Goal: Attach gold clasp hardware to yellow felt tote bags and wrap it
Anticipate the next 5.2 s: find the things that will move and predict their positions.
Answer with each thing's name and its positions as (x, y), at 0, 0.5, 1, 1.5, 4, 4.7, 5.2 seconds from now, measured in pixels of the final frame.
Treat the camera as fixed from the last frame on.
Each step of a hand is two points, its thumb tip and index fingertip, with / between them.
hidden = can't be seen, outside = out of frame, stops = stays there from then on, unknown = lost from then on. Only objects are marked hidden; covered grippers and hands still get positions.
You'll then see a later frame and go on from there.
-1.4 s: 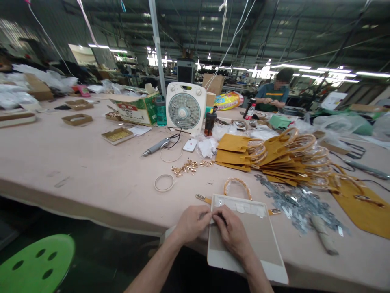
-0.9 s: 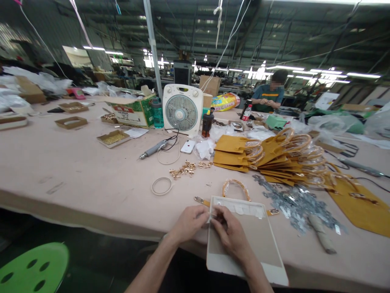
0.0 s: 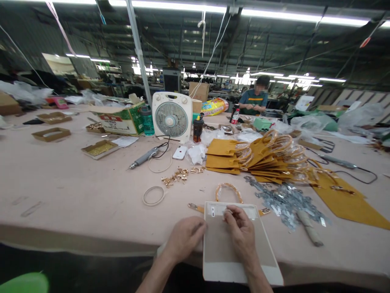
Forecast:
yellow tote panel with grey and white backing: (239, 243) (241, 241) (240, 241) (241, 240) (246, 243) (250, 243) (245, 245)
left hand: (204, 226)/(206, 231) (206, 234)/(206, 233) stops
right hand: (226, 213)/(226, 209) (215, 209)/(214, 214) (214, 209)/(213, 213) (214, 211)/(213, 196) (217, 231)/(211, 228) (224, 226)/(220, 224) (251, 216)/(236, 214)

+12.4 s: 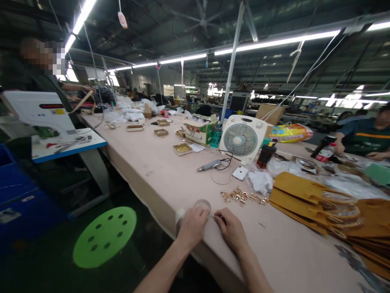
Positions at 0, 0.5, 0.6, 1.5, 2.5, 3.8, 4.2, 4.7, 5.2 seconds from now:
left hand: (206, 218)/(210, 215) (211, 219)/(215, 220) (212, 218)/(216, 219) (214, 219)/(215, 222) (217, 209)/(222, 195) (235, 217)/(234, 214) (235, 216)/(234, 214) (236, 216)/(234, 213) (235, 216)/(233, 208)
right hand: (217, 217)/(215, 218) (215, 219)/(213, 221) (216, 218)/(214, 221) (217, 220)/(216, 224) (254, 207)/(253, 208) (241, 212)/(237, 207) (238, 212)/(237, 210) (238, 213)/(236, 207) (236, 212)/(233, 208)

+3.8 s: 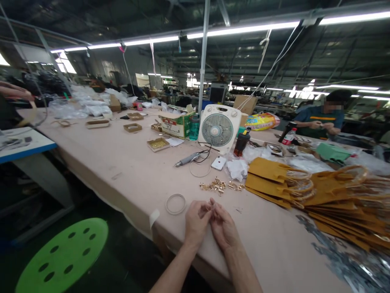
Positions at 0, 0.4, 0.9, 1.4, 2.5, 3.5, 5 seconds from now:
small gold clasp: (211, 207) (211, 207) (210, 209) (207, 207) (217, 213) (211, 208) (212, 209)
right hand: (216, 206)/(214, 200) (214, 206)/(213, 203) (213, 207)/(212, 201) (211, 206)/(208, 203) (220, 209)/(215, 212) (214, 210)/(216, 203) (217, 210)/(215, 210)

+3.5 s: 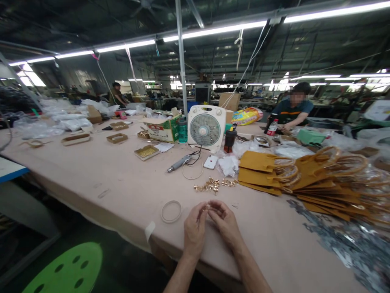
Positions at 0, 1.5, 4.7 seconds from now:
yellow felt tote panel with handle: (258, 162) (258, 162) (265, 186)
left hand: (205, 211)/(206, 203) (206, 211)/(207, 206) (266, 205)/(254, 195)
right hand: (210, 211)/(211, 203) (212, 211)/(211, 211) (298, 244)/(287, 236)

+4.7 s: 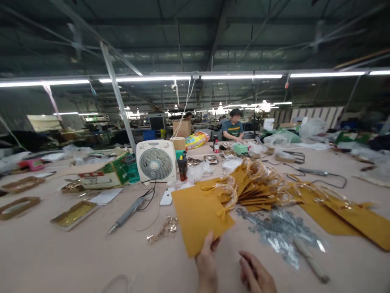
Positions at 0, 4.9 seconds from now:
yellow felt tote panel with handle: (201, 216) outside
right hand: (239, 259)/(235, 254) (225, 277)/(216, 262)

